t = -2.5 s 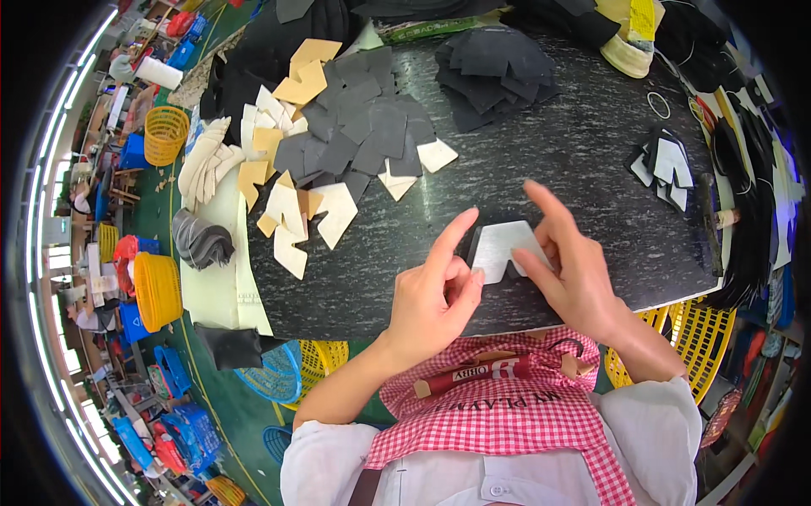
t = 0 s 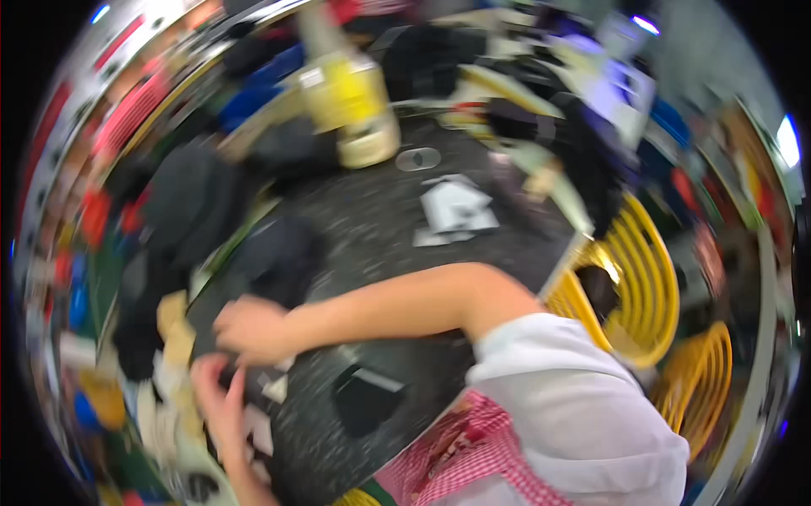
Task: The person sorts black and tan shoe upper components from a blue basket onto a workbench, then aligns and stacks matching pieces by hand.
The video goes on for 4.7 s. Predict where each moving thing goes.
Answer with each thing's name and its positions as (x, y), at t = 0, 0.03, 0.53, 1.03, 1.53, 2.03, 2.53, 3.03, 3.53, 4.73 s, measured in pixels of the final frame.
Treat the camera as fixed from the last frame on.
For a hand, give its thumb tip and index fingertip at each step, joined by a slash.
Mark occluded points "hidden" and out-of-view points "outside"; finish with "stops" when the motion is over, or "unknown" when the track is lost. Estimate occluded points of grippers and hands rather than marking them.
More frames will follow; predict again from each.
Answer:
gray notched fabric piece: hidden hidden hidden (292, 383) (363, 418) (373, 392) (367, 400) (381, 395) (381, 395) hidden
white notched reinforcement piece: (229, 427) (229, 427) (229, 427) (229, 427) (229, 427) (229, 427) (232, 422) (303, 441) hidden (367, 408)
left hand: (255, 357)/(235, 345) (245, 367)/(227, 356) (231, 358)/(204, 335) (274, 400)/(264, 399) (370, 432)/(337, 411) (376, 407)/(369, 399) (250, 424)/(217, 413) (317, 479)/(287, 448) (306, 463)/(284, 438) (382, 421)/(343, 386)
right hand: (259, 345)/(244, 330) (248, 352)/(238, 343) (228, 340)/(223, 335) (321, 399)/(293, 376) (396, 409)/(386, 403) (401, 383)/(398, 382) (402, 415)/(379, 408) (320, 472)/(332, 462) (320, 464)/(330, 460) (400, 383)/(372, 349)

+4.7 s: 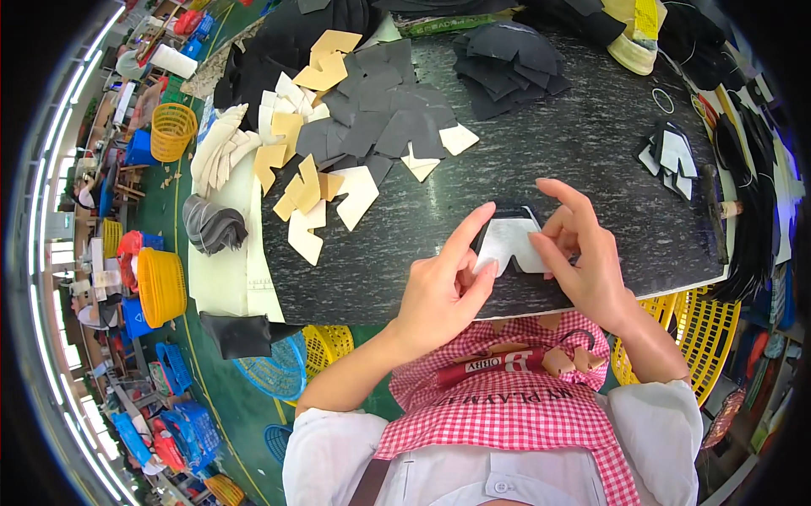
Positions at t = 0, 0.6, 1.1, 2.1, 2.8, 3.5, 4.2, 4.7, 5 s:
black shoe upper piece: hidden hidden hidden (516, 34) (558, 50) (526, 183) (511, 219) (511, 219) hidden
gray notched fabric piece: hidden hidden hidden hidden hidden hidden (457, 135) (518, 221) (523, 217)
left hand: (490, 273)/(482, 209) (486, 268)/(502, 251) (491, 327)/(494, 244) (546, 140)/(548, 73) (517, 126)/(511, 49) (444, 47)/(443, 95) (393, 164)/(374, 106) (501, 245)/(495, 183) (500, 242)/(502, 218)
right hand: (537, 246)/(539, 193) (531, 240)/(529, 225) (537, 280)/(521, 260) (551, 37)/(540, 38) (565, 41)/(556, 38) (576, 222)/(559, 193) (476, 129)/(473, 120) (527, 216)/(517, 180) (548, 204)/(537, 178)

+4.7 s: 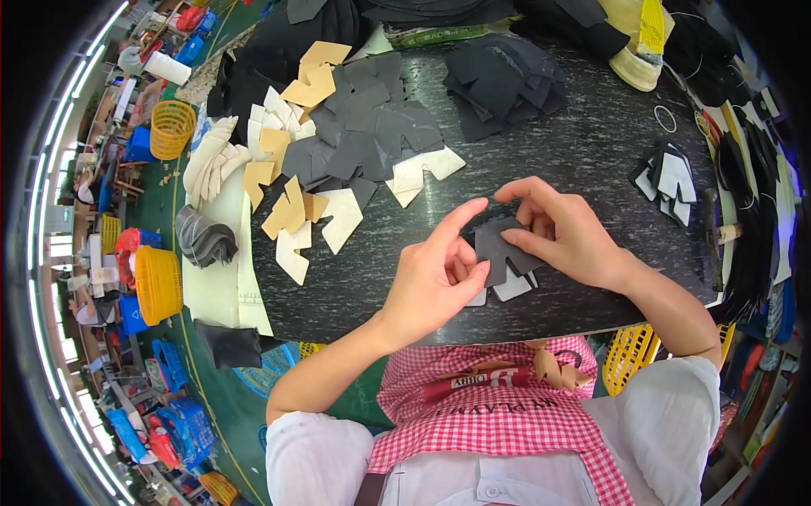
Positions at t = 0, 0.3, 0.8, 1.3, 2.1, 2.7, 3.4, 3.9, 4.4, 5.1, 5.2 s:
gray notched fabric piece: (503, 245) (509, 241) (486, 264) hidden hidden (477, 264) stops
white notched reinforcement piece: (293, 252) (293, 252) (294, 241) (419, 302) (460, 279) (440, 284) (484, 255) (485, 251) (492, 257) (398, 282) (412, 284)
tan backing paper: hidden hidden hidden hidden hidden hidden hidden hidden hidden (483, 341) (463, 325)
left hand: (484, 270)/(480, 207) (484, 266)/(487, 242) (298, 227)/(287, 219) (414, 288)/(430, 239) (483, 329)/(435, 275) (425, 283)/(430, 262) (447, 280)/(469, 250) (438, 281)/(469, 248) (449, 285)/(478, 255) (356, 273)/(376, 254) (371, 275)/(390, 256)
right hand: (512, 241)/(504, 203) (535, 229)/(524, 204) (533, 289)/(511, 261) (438, 277)/(439, 272) (547, 243)/(551, 253) (495, 305)/(493, 300) (463, 295)/(463, 283) (457, 285)/(456, 273) (474, 291)/(475, 284) (504, 359)/(525, 350) (498, 342)/(523, 335)

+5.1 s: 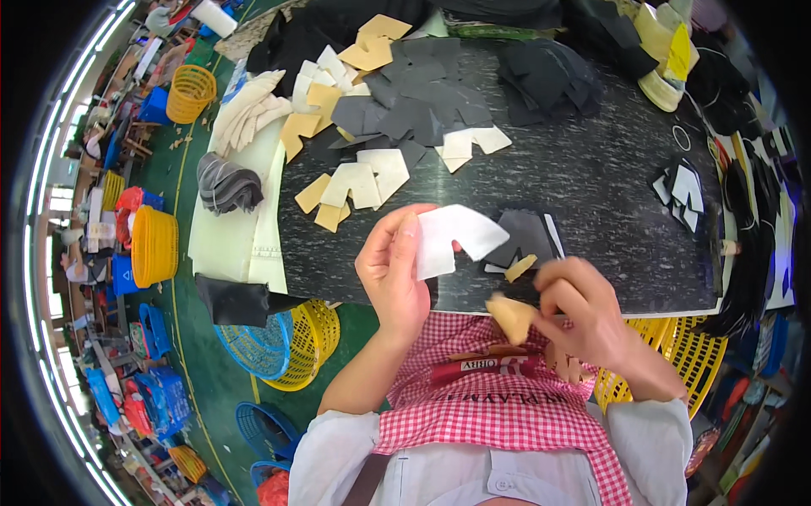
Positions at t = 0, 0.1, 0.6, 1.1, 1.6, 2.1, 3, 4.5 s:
white notched reinforcement piece: (454, 235) (465, 241) (525, 318) (526, 239) (527, 235) (693, 169) (689, 178) (689, 178)
tan backing paper: (511, 316) (494, 297) hidden hidden hidden hidden hidden hidden
gray notched fabric piece: hidden hidden hidden hidden hidden hidden (439, 123) (532, 239)
left hand: (406, 226)/(427, 212) (419, 231)/(438, 218) (513, 366)/(509, 317) (498, 264)/(499, 208) (478, 262)/(476, 237) (518, 234)/(534, 200) (418, 136)/(426, 101) (502, 233)/(513, 210)
right hand: (528, 336)/(551, 327) (525, 317)/(551, 311) (503, 385)/(508, 301) (539, 254)/(553, 189) (533, 243)/(551, 200) (661, 161)/(665, 131) (465, 124)/(449, 107) (550, 251)/(549, 233)

